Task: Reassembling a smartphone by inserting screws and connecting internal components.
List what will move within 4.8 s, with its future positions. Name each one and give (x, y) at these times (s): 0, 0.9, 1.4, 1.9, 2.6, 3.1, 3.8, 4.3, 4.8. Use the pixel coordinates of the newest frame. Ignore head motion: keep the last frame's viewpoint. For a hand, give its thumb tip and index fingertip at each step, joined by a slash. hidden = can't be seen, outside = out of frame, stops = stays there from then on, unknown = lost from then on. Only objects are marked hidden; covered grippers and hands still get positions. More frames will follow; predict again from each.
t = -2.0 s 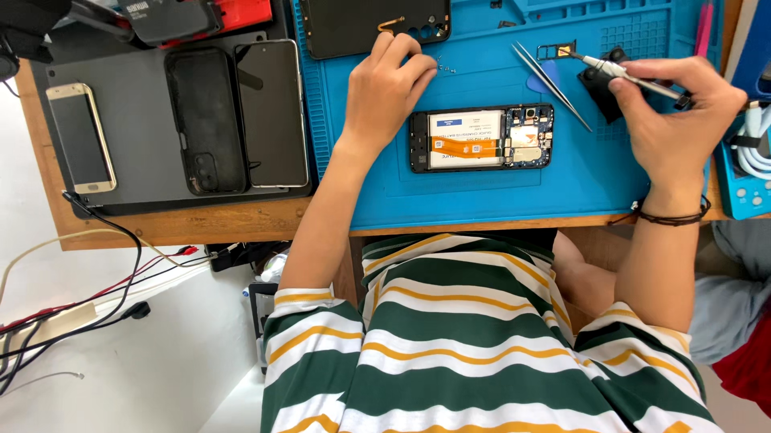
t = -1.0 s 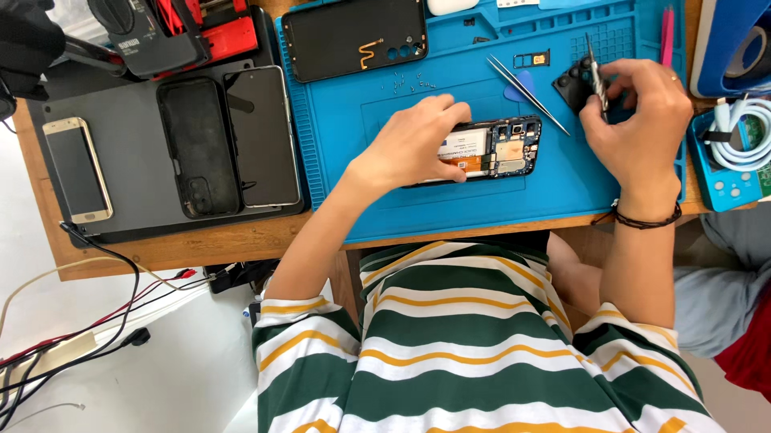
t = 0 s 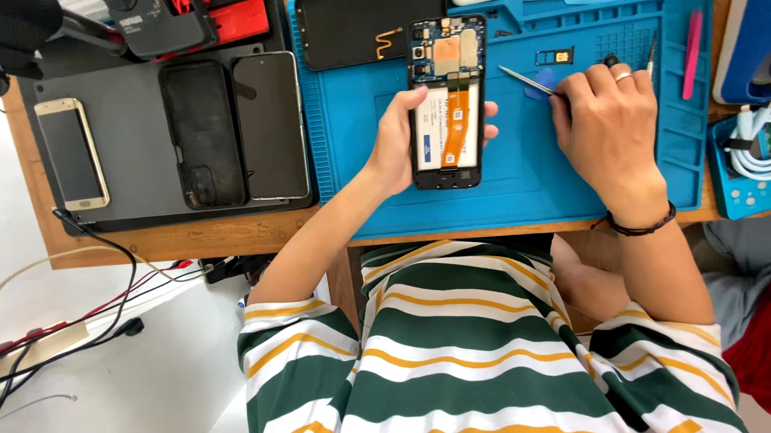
opened smartphone with exposed battery: (447, 103) (446, 75) (412, 87) (403, 96) (392, 115) (407, 108) (403, 105) (395, 112) (393, 118)
metal tweezers: (540, 87) (604, 110) (557, 156) (552, 162) (533, 200) (573, 181) (590, 163) (571, 152) (575, 144)
black plastic speaker module: (447, 178) (463, 152) (467, 139) (478, 122) (468, 125) (479, 136) (476, 126) (475, 109) (477, 114)
left hand: (425, 87)/(482, 94) (415, 68)/(477, 40) (410, 91)/(425, 34) (425, 113)/(410, 84) (421, 138)/(398, 109) (423, 125)/(419, 60) (418, 123)/(411, 61) (435, 124)/(421, 102) (445, 149)/(444, 130)
right hand: (557, 92)/(571, 98) (555, 97)/(545, 99) (507, 153)/(524, 142) (502, 156)/(506, 148) (480, 170)/(473, 170) (527, 163)/(532, 150) (530, 141)/(532, 142) (517, 142)/(521, 139) (512, 136)/(514, 136)

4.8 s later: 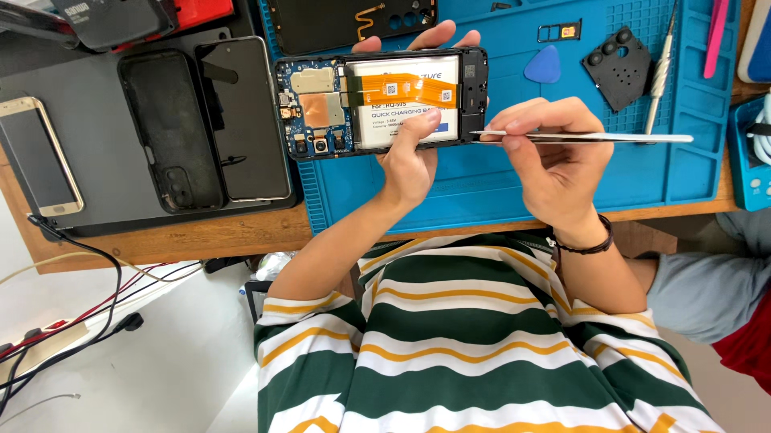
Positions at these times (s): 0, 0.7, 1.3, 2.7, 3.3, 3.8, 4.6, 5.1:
opened smartphone with exposed battery: (381, 103) (374, 111) (375, 113) (374, 114) (376, 114) (374, 118) (367, 118) (370, 141)
metal tweezers: (582, 137) (509, 213) (554, 183) (570, 176) (564, 157) (518, 215) (549, 210) (501, 128)
black plastic speaker module: (473, 95) (461, 89) (463, 93) (465, 102) (466, 102) (460, 95) (451, 91) (451, 87)
left hand: (439, 135)/(437, 115) (424, 122)/(397, 88) (427, 132)/(398, 102) (426, 136)/(397, 107) (431, 135)/(411, 108) (430, 130)/(406, 104) (419, 128)/(390, 97) (425, 122)/(370, 82)
right hand: (510, 130)/(513, 129) (484, 166)/(462, 165) (485, 149)/(486, 149) (524, 164)/(509, 144) (496, 144)/(496, 145) (470, 177)/(465, 169) (509, 193)/(501, 151) (452, 127)/(469, 95)

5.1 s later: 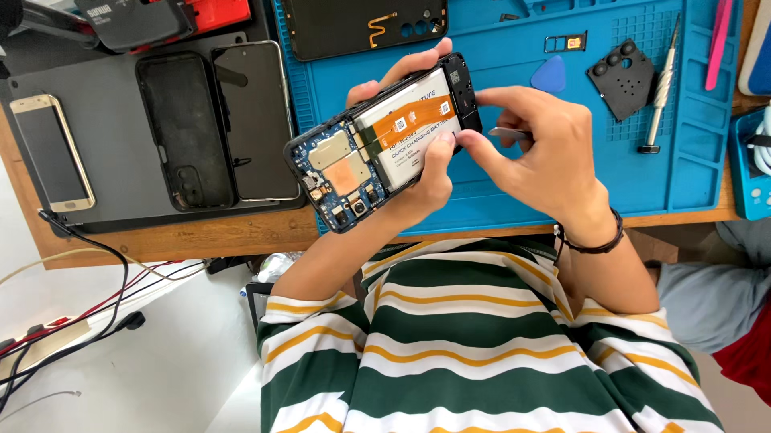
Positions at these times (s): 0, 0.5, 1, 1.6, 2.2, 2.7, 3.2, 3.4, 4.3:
opened smartphone with exposed battery: (383, 143) (409, 142) (397, 90) (394, 85) (385, 89) (381, 99) (380, 108) (378, 110) (377, 91)
metal tweezers: (508, 133) (476, 134) (629, 67) (606, 83) (607, 85) (593, 126) (600, 142) (597, 140) (593, 97)
black plastic speaker module: (464, 93) (470, 90) (473, 127) (460, 155) (456, 150) (460, 148) (462, 147) (459, 145) (445, 150)
left hand: (437, 126)/(386, 86) (455, 138)/(415, 87) (419, 115)/(418, 37) (341, 90)/(430, 47) (332, 101)/(414, 47) (336, 122)/(406, 58) (336, 140)/(398, 64) (333, 136)/(393, 63) (321, 96)/(407, 53)
right hand: (461, 132)/(478, 101) (463, 133)/(479, 115) (633, 56)/(541, 69) (550, 97)/(547, 84) (535, 94)/(566, 84) (526, 119)/(538, 94) (532, 127)/(561, 108) (531, 126)/(556, 105) (524, 118)/(531, 106)

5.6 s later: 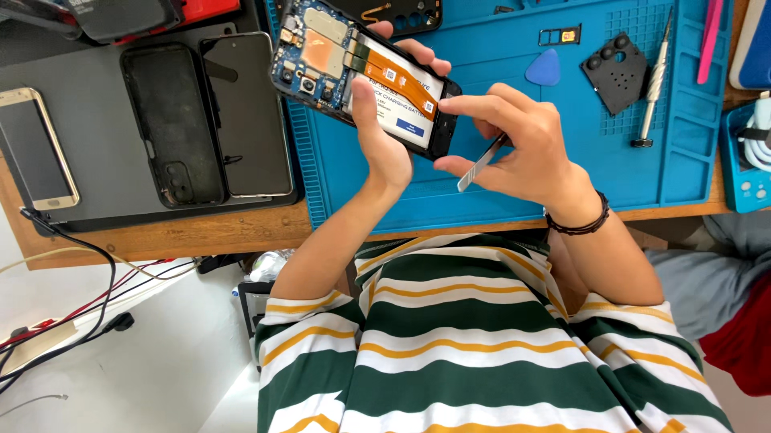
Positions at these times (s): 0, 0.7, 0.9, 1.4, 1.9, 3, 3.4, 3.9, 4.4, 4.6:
opened smartphone with exposed battery: (366, 75) (377, 68) (381, 67) (392, 73) (391, 72) (399, 71) (394, 70) (393, 71) (462, 86) (476, 99)
metal tweezers: (482, 162) (479, 196) (502, 187) (584, 145) hidden (620, 62) (572, 82) (554, 92) (624, 81) (622, 102)
black plastic speaker module: (446, 120) (454, 123) (467, 119) (515, 84) (554, 66) (508, 77) stops
left hand: (359, 88)/(389, 38) (366, 64)/(410, 36) (369, 60)/(419, 36) (370, 63)/(432, 36) (328, 65)/(440, 25) (334, 61)/(434, 38) (328, 57)/(428, 35) (329, 57)/(428, 35) (409, 81)/(499, 75) (419, 98)/(506, 93)
right hand: (440, 170)/(450, 108) (456, 161)/(448, 129) (476, 144)/(474, 126) (562, 73)/(559, 70) (593, 22)/(591, 43) (594, 63)/(565, 77) (526, 100)/(515, 94) (514, 114)/(507, 102) (612, 90)/(603, 62) (594, 108)/(589, 86)

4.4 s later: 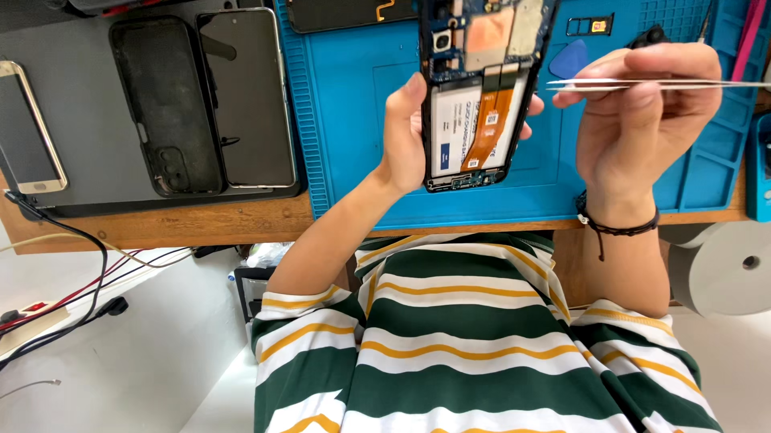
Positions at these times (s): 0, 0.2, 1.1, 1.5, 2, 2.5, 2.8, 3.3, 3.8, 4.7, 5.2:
opened smartphone with exposed battery: (479, 82) (492, 95) (484, 90) stops
metal tweezers: (658, 84) (656, 108) (603, 147) (608, 135) (642, 87) (639, 91) (616, 112) (599, 125) (617, 78) (593, 126) (617, 85)
left hand: (422, 74)/(520, 70) (432, 93)/(525, 90) (430, 90)/(523, 92) (429, 87)/(522, 85) (428, 78)/(520, 83) (425, 69)/(526, 74) (426, 74)/(520, 75) stops
right hand: (645, 93)/(635, 61) (625, 114)/(619, 88) (569, 124)/(583, 108) (573, 114)/(577, 95) (610, 82)/(592, 67) (613, 94)/(608, 68) (577, 101)/(582, 85) (556, 104)/(571, 92) (582, 76)/(571, 66) (548, 100)/(563, 91) (582, 82)/(572, 65)

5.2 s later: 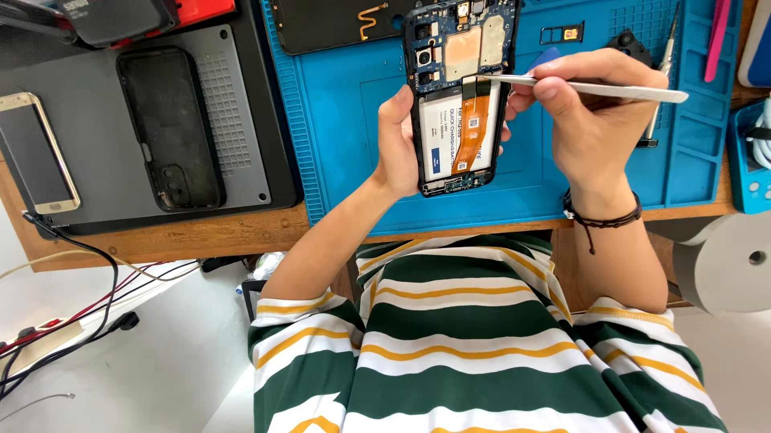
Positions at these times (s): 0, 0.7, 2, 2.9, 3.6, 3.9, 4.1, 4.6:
opened smartphone with exposed battery: (459, 95) (458, 94) (373, 68) (367, 65) (368, 66) (366, 65) stops
metal tweezers: (582, 87) (575, 103) (549, 122) (534, 129) (533, 130) (532, 130) (527, 130) (525, 129)
left hand: (407, 87)/(495, 87) (405, 88)/(494, 82) (310, 57)/(404, 26) (306, 59)/(397, 26) (304, 58)/(397, 24) (304, 57)/(395, 26) (300, 59)/(392, 25) (300, 57)/(387, 24)
right hand: (548, 85)/(540, 70) (536, 91)/(537, 80) (499, 116)/(497, 109) (489, 130)/(490, 118) (489, 129)/(487, 120) stops

